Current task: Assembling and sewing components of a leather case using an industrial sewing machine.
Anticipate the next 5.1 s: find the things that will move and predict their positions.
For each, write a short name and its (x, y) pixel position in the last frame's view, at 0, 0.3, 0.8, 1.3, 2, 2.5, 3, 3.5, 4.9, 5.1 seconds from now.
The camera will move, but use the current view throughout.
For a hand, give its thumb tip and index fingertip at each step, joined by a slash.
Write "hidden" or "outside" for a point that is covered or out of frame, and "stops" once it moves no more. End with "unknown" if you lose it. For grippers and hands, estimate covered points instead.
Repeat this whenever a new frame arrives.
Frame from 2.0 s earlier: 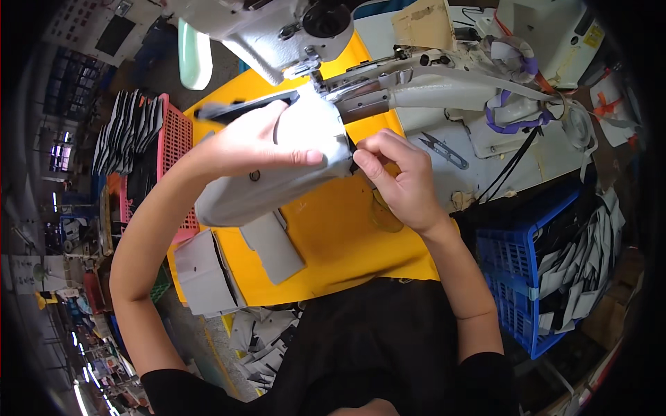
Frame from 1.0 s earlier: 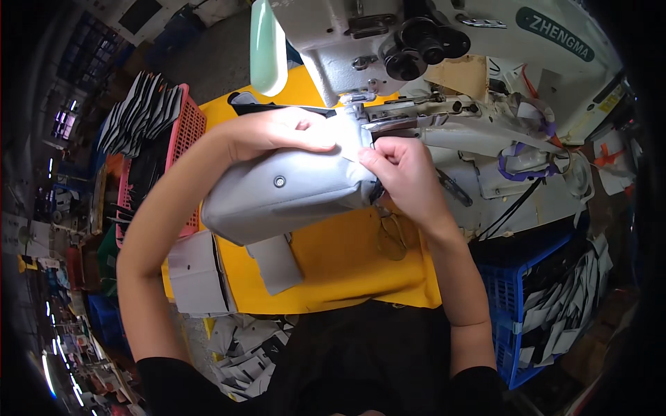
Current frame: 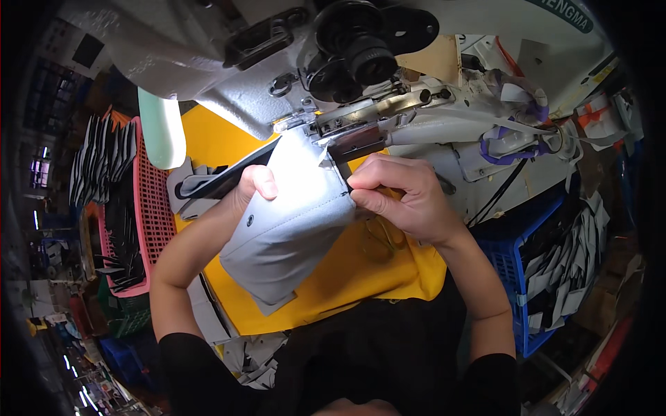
gray fabric pouch with attached base and strap: (286, 213) (288, 214) (275, 202) (242, 202) (234, 177) (205, 158) (199, 168) (222, 182) (236, 147) (235, 151)
left hand: (268, 191)/(321, 178) (272, 194)/(327, 175) (286, 215)/(288, 168) (311, 216)/(318, 180) (277, 167)/(273, 148) (270, 163)/(268, 151) (264, 143)/(264, 134) (264, 143)/(255, 136) (268, 168)/(290, 145) (263, 164)/(288, 148)
right hand: (356, 199)/(352, 193) (359, 202)/(356, 196) (339, 202)/(344, 200) (339, 200)/(345, 200) (337, 166)/(343, 169) (304, 175)/(320, 181) (305, 171)/(316, 188) (317, 175)/(327, 200) unknown

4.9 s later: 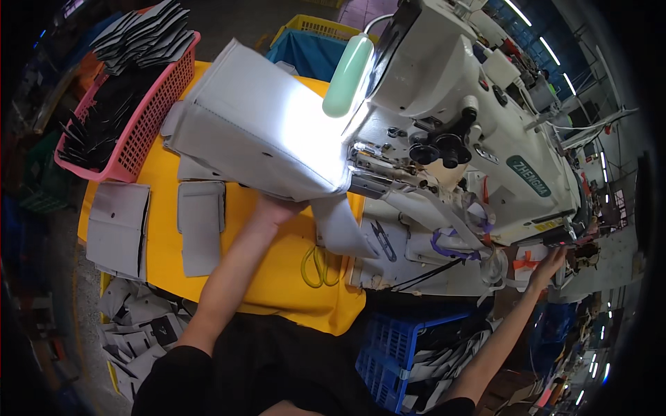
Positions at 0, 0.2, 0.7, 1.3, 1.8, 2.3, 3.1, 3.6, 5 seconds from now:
gray fabric pouch with attached base and strap: (260, 125) (255, 127) (236, 159) (243, 161) (243, 164) (242, 160) (243, 159) (235, 161) (241, 157)
large scissors with white and purple wrapped handles: (479, 214) (479, 214) (479, 214) (408, 218) (361, 218) (372, 228) (373, 227) (483, 242) (474, 215)
left hand: (272, 158)/(298, 154) (270, 153)/(292, 155) (252, 173)/(270, 156) (242, 170)/(260, 152) (246, 186)/(258, 160) (252, 184)/(263, 162) (251, 178)/(266, 165) (251, 178)/(267, 169) (262, 179)/(280, 171)
right hand: (565, 242)/(566, 231) (586, 236)/(584, 227) (526, 248)/(536, 237) (426, 260)/(437, 250) (364, 233)/(376, 222) (374, 244)/(387, 233) (381, 244)/(393, 233) (485, 241)/(492, 238) (472, 223)/(482, 218)

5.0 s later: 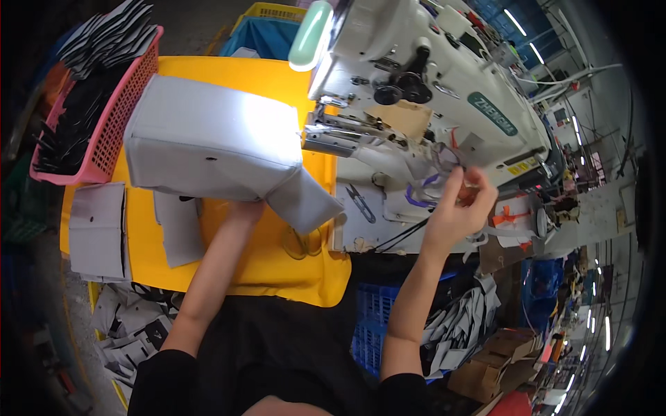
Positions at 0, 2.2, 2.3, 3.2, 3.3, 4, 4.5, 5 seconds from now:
gray fabric pouch with attached base and strap: (213, 140) (241, 102) (240, 103) (221, 112) (213, 117) (237, 26) (194, 90) (171, 212)
left hand: (236, 159)/(252, 149) (266, 126)/(277, 129) (266, 126)/(277, 129) (247, 133)/(260, 134) (238, 134)/(251, 134) (230, 49)/(234, 54) (218, 105)/(234, 100) (192, 201)/(208, 195)
right hand: (447, 171)/(456, 165) (513, 209)/(515, 204) (537, 203)/(541, 198) (553, 191)/(552, 184) (561, 200)/(561, 197) (373, 45)/(321, 45) (372, 105)/(369, 111) (342, 205)/(338, 196)

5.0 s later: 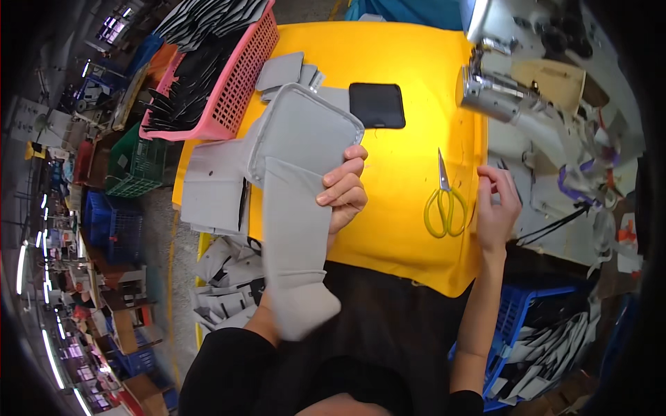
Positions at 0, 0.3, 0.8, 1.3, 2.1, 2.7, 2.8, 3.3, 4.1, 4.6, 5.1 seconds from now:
gray fabric pouch with attached base and strap: (297, 166) (311, 192) (371, 179) (401, 247) (386, 248) (391, 267) (386, 272) (382, 279) (374, 262) (394, 266) (361, 33)
left hand: (322, 156)/(342, 151) (344, 178)/(352, 174) (321, 166)/(326, 155) (371, 196)/(378, 179) (373, 204)/(383, 175) (392, 220)/(401, 210) (391, 224)/(395, 217) (403, 245)/(377, 249) (366, 210)/(367, 195) (337, 250)/(345, 230) (316, 31)/(314, 18)
right hand: (488, 179)/(485, 168) (484, 181)/(480, 174) (481, 185)/(476, 178) (432, 225)/(431, 190) (405, 217)/(403, 192) (430, 218)/(435, 211) (435, 216)/(440, 209) (431, 211)/(440, 200) (398, 250)/(390, 234) (423, 270)/(421, 245) (396, 293)/(397, 292)

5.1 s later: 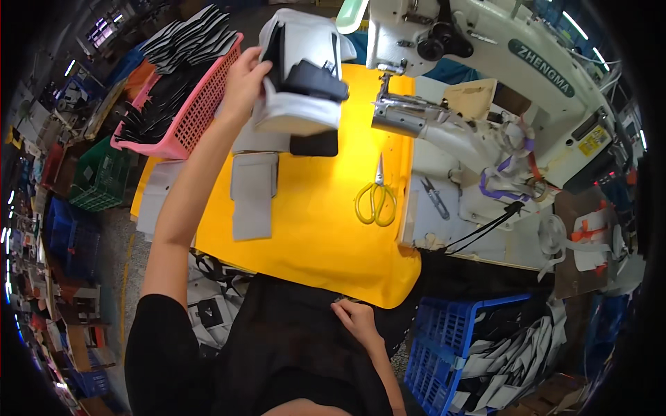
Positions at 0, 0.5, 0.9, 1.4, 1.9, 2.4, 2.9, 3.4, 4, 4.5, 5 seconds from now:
gray fabric pouch with attached base and strap: (302, 71) (344, 33) (344, 33) hidden hidden hidden hidden hidden hidden hidden hidden
gray open-ended pouch shell with black lining: (153, 194) (153, 194) (153, 194) (153, 194) (153, 194) (165, 200) (164, 202) (273, 214) (291, 217) (298, 219) (298, 220)
left hand: (267, 68)/(269, 56) (379, 117)/(380, 111) (383, 113)/(381, 109) (382, 112)/(383, 105) (371, 134)/(376, 127) (200, 208)/(193, 190) (129, 192)/(129, 168) (224, 192)/(227, 174) (248, 194)/(255, 183) (262, 198)/(269, 189) (259, 210)/(257, 204)
right hand: (334, 309)/(336, 310) (357, 299)/(359, 299) (460, 138)/(458, 121) (462, 139)/(462, 141) (469, 161)/(470, 147) (413, 229)/(411, 223) (361, 226)/(356, 220) (320, 228)/(315, 222) (279, 258)/(279, 257) (290, 272)/(293, 269) (311, 251)/(304, 247)

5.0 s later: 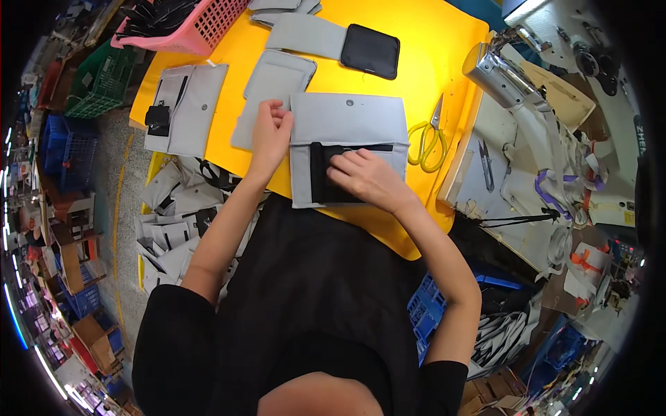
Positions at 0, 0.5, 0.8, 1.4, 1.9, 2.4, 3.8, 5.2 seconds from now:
gray open-ended pouch shell with black lining: (349, 144) (347, 138) (356, 148) (361, 209) (355, 235) (343, 192) (366, 197) (377, 217)
black rounded square panel: (370, 51) (370, 51) (370, 51) (370, 51) (370, 51) (370, 51) (407, 127) (375, 190)
left hand: (291, 117)/(288, 110) (307, 178)/(304, 166) (328, 175)/(338, 158) (299, 255)/(287, 247) (364, 222)/(358, 214) (342, 101)/(346, 97) (371, 121)/(382, 108) (357, 190)/(349, 189)
right hand: (345, 177)/(338, 171) (336, 181)/(333, 174) (356, 195)/(374, 201) (521, 193)/(496, 200) (407, 197)/(393, 198) (419, 150)/(413, 166) (430, 141)/(434, 131) (409, 222)/(418, 214)

